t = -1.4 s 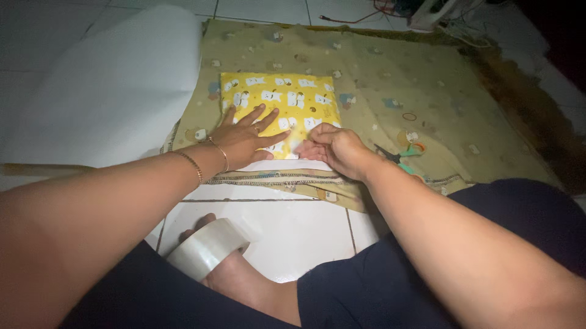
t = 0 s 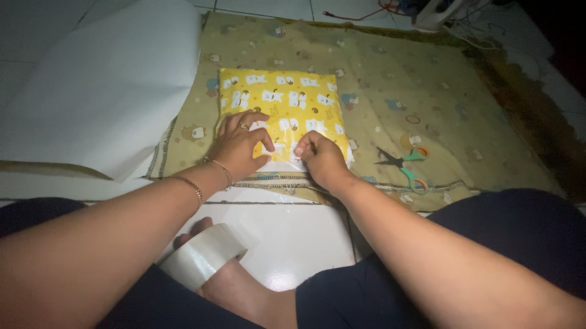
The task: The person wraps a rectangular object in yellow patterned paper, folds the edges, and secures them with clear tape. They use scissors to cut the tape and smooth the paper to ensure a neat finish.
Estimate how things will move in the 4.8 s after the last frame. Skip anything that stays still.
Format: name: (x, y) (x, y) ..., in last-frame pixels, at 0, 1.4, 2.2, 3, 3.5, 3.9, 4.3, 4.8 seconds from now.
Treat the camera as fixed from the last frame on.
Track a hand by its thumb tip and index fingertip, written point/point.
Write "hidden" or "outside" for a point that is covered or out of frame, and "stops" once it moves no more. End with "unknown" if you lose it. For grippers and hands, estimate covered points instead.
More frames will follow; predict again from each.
left hand: (266, 159)/(268, 153) (267, 161)/(278, 160) (267, 161)/(279, 161) (267, 162)/(278, 163) (269, 163)/(279, 162) (279, 166)/(278, 161) (277, 169)/(278, 156) (268, 173)/(279, 149)
right hand: (298, 151)/(301, 152) (304, 150)/(300, 151) (299, 153)/(300, 153) (300, 153)/(310, 146) (292, 164)/(296, 162) (293, 174)/(297, 159) (294, 161)/(308, 159) (304, 161)/(308, 153)

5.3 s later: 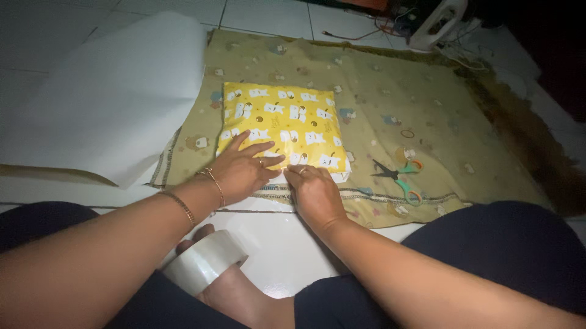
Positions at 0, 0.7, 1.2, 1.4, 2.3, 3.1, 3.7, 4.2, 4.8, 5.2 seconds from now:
left hand: (265, 183)/(276, 176) (264, 182)/(271, 176) (270, 176)/(280, 174) (268, 176)/(281, 173) (248, 174)/(256, 174) (222, 169)/(235, 168) (232, 165)/(230, 165) (230, 163)/(228, 160) (221, 165)/(227, 164) (222, 162)/(227, 162)
right hand: (295, 185)/(287, 172) (297, 186)/(296, 180) (299, 185)/(292, 174) (300, 183)/(293, 175) (305, 173)/(308, 174) (341, 173)/(337, 170) (343, 167)/(343, 164) (344, 161)/(344, 157) (348, 164)/(341, 160) (344, 169)/(344, 166)

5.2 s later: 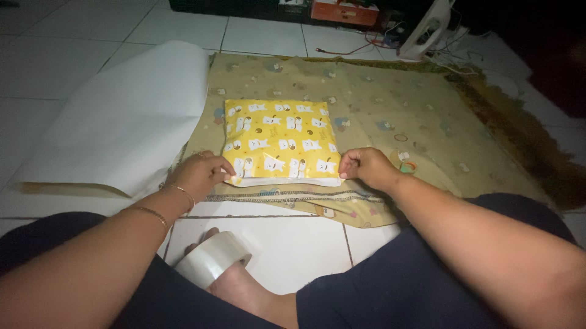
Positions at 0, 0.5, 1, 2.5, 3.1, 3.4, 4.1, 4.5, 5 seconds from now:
left hand: (226, 176)/(230, 176) (225, 179)/(223, 178) (228, 181)/(222, 181) (231, 178)/(230, 178) (249, 192)/(268, 180) (251, 190)/(269, 181) (250, 192)/(272, 181) (244, 180)/(253, 170) (253, 229)/(235, 228)
right hand: (342, 176)/(342, 173) (343, 176)/(342, 172) (342, 184)/(341, 174) (343, 172)/(346, 171) (315, 182)/(305, 173) (316, 186)/(306, 179) (297, 210)/(282, 181) (293, 201)/(284, 179) (290, 216)/(289, 223)

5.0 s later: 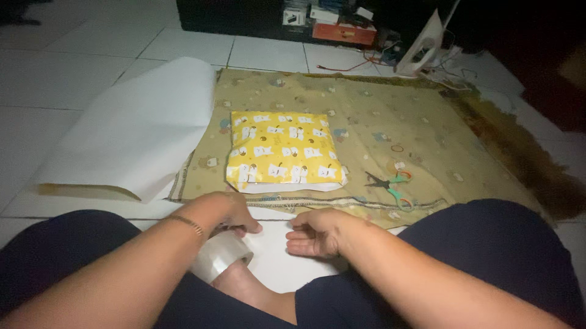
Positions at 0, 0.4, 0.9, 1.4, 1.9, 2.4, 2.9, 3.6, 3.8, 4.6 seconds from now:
green and orange scissors: (388, 185) (388, 185) (388, 185) (388, 185) (388, 185) (388, 185) (388, 184) (379, 188) (380, 186) (327, 196)
left hand: (255, 234)/(238, 233) (254, 239)/(241, 237) (271, 222)/(268, 207) (262, 218)/(258, 197) (252, 186)/(249, 185) (286, 182)/(286, 183) (277, 176)/(277, 179) (269, 168)/(270, 168) (271, 165)/(272, 166) (279, 160)/(280, 160)
right hand: (291, 222)/(290, 229) (301, 223)/(298, 227) (283, 227)/(286, 246) (300, 185)/(297, 191) (301, 170)/(297, 171) (299, 163)/(298, 152) (401, 187)/(403, 179) (393, 202)/(403, 187) (401, 202)/(405, 194) (341, 206)/(343, 210)

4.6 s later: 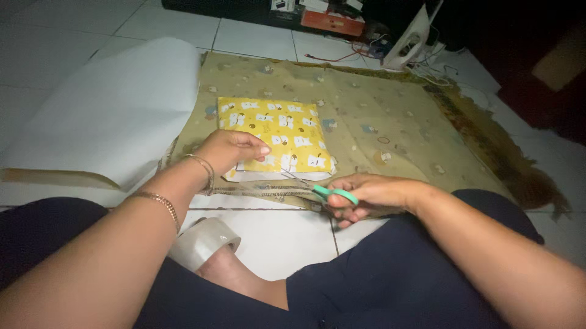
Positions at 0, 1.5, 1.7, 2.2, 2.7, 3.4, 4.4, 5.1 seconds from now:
green and orange scissors: (317, 189) (297, 178) (293, 176) (286, 176) (374, 168) hidden hidden (377, 176)
piece of clear tape: hidden hidden hidden hidden (248, 124) hidden (268, 156) (245, 168)
left hand: (266, 152)/(267, 152) (268, 155)/(267, 155) (270, 156)/(268, 155) (274, 155)/(274, 154) (248, 125)/(254, 132) (235, 180)/(248, 175) (229, 160)/(203, 139) (239, 176)/(229, 168)
right hand: (329, 200)/(330, 204) (312, 189)/(326, 192) (308, 188)/(319, 193) (300, 186)/(311, 192) (373, 181)/(377, 183) (316, 155)/(316, 155) (274, 148)/(275, 151) (251, 162)/(253, 163)

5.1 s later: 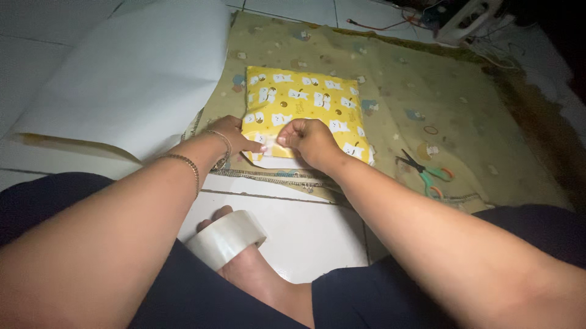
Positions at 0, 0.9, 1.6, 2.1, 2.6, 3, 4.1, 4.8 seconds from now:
left hand: (264, 152)/(254, 141) (266, 153)/(255, 142) (266, 154)/(255, 141) (265, 154)/(254, 143) (266, 154)/(253, 141) (266, 153)/(253, 141) (271, 153)/(246, 130) (272, 154)/(244, 129)
right hand: (279, 139)/(282, 140) (278, 149)/(282, 150) (281, 150)/(285, 153) (283, 149)/(284, 152) (282, 151)/(285, 155) (280, 151)/(284, 156) (274, 161)/(285, 157) (280, 160)/(287, 155)

